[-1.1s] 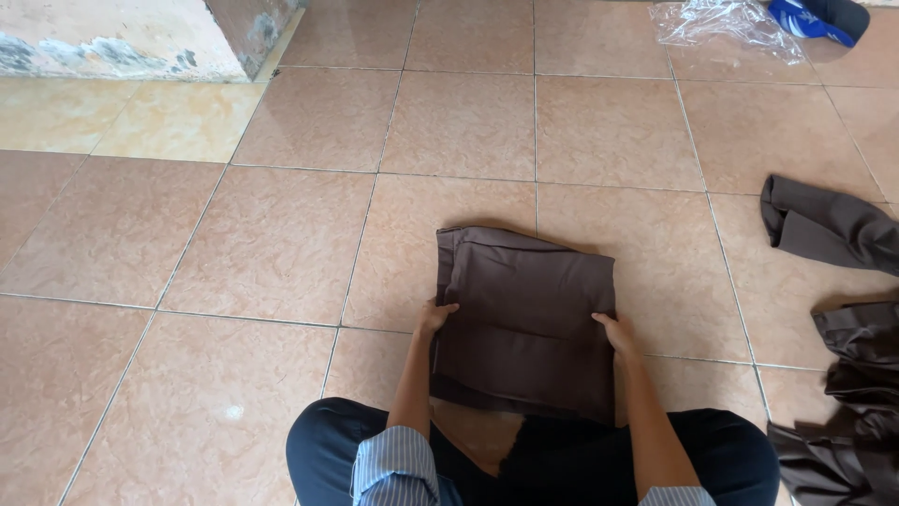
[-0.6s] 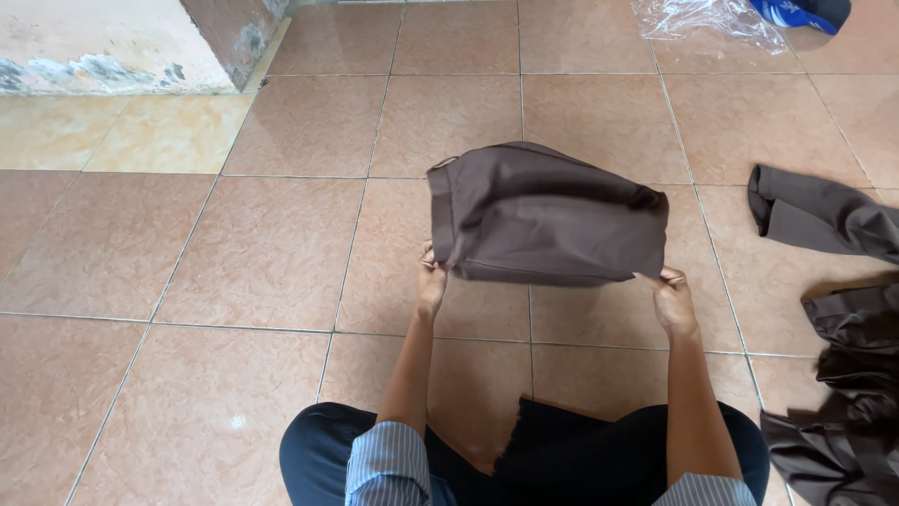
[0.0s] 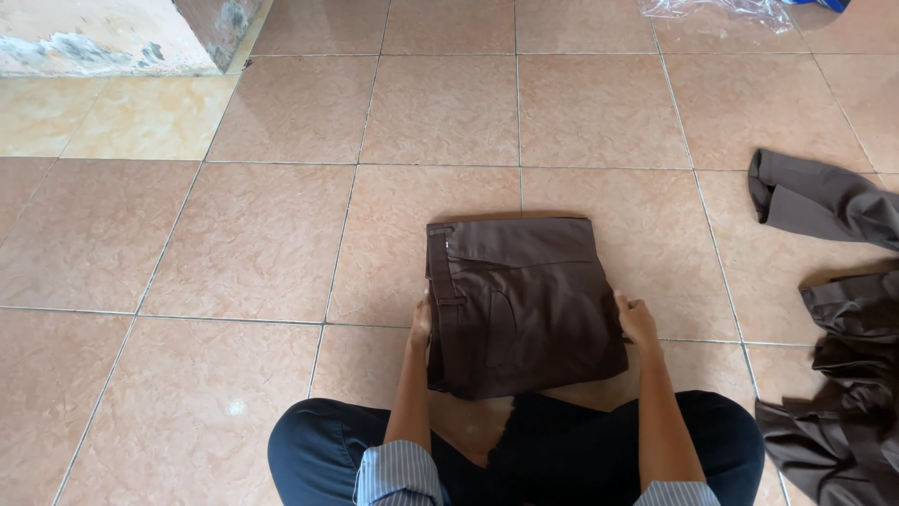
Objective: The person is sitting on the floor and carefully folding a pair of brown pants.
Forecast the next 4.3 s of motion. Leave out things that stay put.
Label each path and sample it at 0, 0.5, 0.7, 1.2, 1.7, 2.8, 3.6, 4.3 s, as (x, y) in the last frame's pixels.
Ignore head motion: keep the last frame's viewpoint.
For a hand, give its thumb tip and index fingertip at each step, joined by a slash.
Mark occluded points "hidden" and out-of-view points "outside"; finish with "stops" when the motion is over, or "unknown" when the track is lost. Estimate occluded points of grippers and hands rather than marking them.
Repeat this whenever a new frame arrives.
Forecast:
folded brown pants: (523, 305) (516, 309) (516, 309) (516, 309) (526, 331) (300, 285) (228, 405) (208, 427)
left hand: (440, 293)/(442, 295) (412, 289)/(412, 294) (494, 294)/(484, 271) (461, 296)/(436, 274) (464, 284)/(446, 282) (216, 275)/(206, 269) (163, 375)/(150, 370) (340, 330)/(330, 324)
right hand: (611, 296)/(624, 304) (618, 309)/(629, 300) (542, 303)/(543, 275) (578, 296)/(595, 279) (588, 312)/(607, 305) (376, 253)/(386, 242) (329, 394)/(334, 364) (414, 349)/(407, 346)

